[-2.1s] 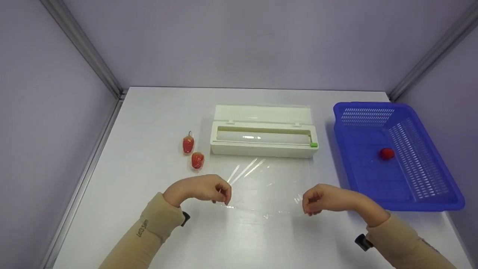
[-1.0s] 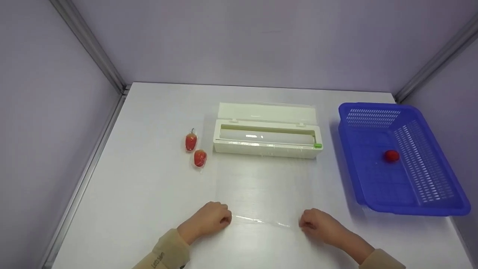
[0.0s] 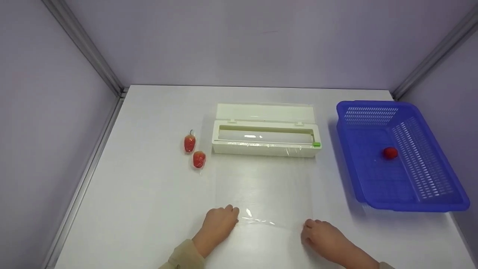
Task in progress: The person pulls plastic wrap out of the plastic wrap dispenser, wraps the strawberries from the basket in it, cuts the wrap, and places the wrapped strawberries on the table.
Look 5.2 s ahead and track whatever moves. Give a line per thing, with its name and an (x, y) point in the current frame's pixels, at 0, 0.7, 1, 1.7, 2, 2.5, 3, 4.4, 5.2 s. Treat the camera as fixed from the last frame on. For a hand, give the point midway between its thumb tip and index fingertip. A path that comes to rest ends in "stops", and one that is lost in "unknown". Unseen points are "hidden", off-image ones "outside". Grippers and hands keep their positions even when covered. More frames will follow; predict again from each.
red strawberry: (390, 153) (390, 153) (390, 153) (390, 153) (390, 153) (390, 153) hidden hidden (375, 104)
left hand: (236, 216) (244, 215) (242, 215) (243, 210) (262, 202) (264, 204) unknown
right hand: (306, 235) (263, 204) (264, 210) (275, 221) (275, 221) (290, 207) (370, 127) (384, 149) (370, 99)

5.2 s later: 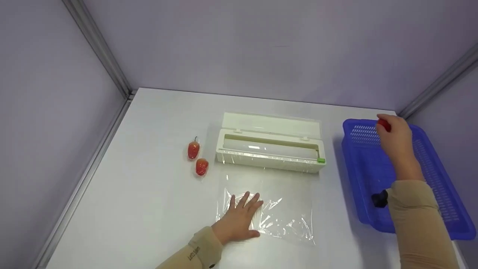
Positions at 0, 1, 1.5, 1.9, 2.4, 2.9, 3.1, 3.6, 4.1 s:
clear plastic wrap sheet: (267, 200) (267, 200) (267, 200) (267, 200) (267, 197) (266, 194) (266, 192) stops
red strawberry: (384, 125) (289, 175) (273, 209) (270, 214) (269, 215) (268, 215) (268, 215) (267, 212) (269, 210)
left hand: (262, 215) (258, 218) (259, 214) (258, 218) (249, 230) (251, 215) (251, 212) (252, 205) (240, 212)
right hand: (378, 119) (287, 172) (271, 207) (268, 213) (268, 215) (267, 215) (265, 215) (265, 210) (268, 209)

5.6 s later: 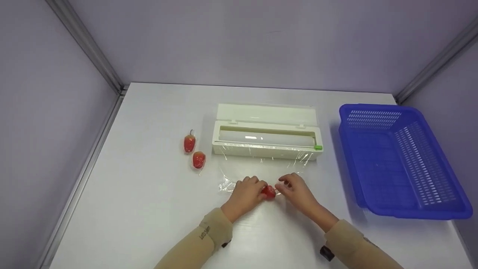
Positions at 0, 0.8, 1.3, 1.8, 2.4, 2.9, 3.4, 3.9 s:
red strawberry: (269, 193) (269, 194) (270, 194) (270, 192) (270, 189) (269, 185) (269, 182) (270, 179)
left hand: (266, 189) (273, 192) (273, 194) (276, 189) (275, 187) (273, 180) (261, 180) (233, 177)
right hand: (277, 183) (302, 188) (301, 185) (311, 188) (285, 189) (275, 184) (271, 181) (270, 177)

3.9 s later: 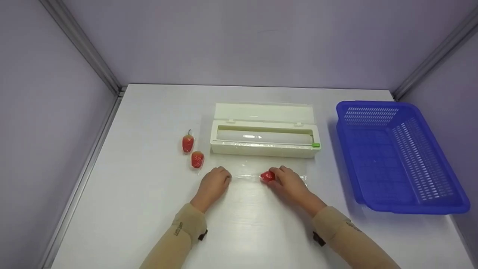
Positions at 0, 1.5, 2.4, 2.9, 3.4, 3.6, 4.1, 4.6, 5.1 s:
clear plastic wrap sheet: (261, 168) (262, 162) (263, 165) (264, 164) (264, 164) (264, 164) (264, 163) (264, 162) (264, 159)
red strawberry: (268, 177) (268, 170) (269, 168) (269, 167) (271, 165) (272, 165) (272, 162) hidden hidden
left hand: (231, 176) (261, 165) (269, 167) (271, 164) (272, 161) (272, 162) (274, 162) (275, 159) (273, 158)
right hand: (269, 176) (274, 165) (301, 175) (304, 163) (298, 167) (299, 167) (298, 167) (302, 164) (310, 158)

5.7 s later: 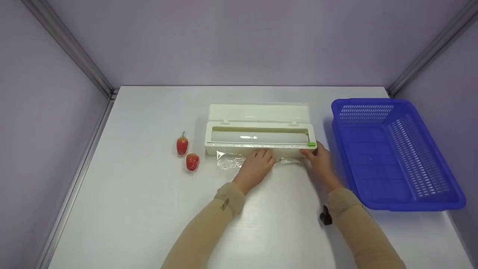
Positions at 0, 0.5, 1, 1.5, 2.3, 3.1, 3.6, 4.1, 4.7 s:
green cutter slider: (311, 144) (311, 144) (311, 144) (312, 144) (262, 142) (213, 141) stops
left hand: (269, 158) (277, 158) (309, 145) (310, 145) (261, 142) (215, 142) (210, 142) (262, 160) (267, 158)

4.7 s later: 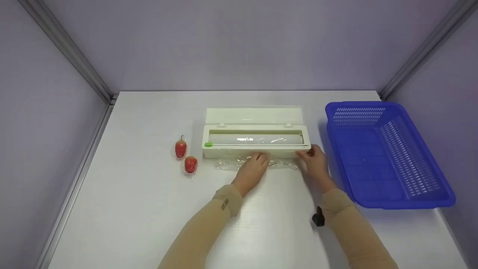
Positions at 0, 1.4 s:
left hand: (264, 160) (258, 169)
right hand: (300, 148) (267, 168)

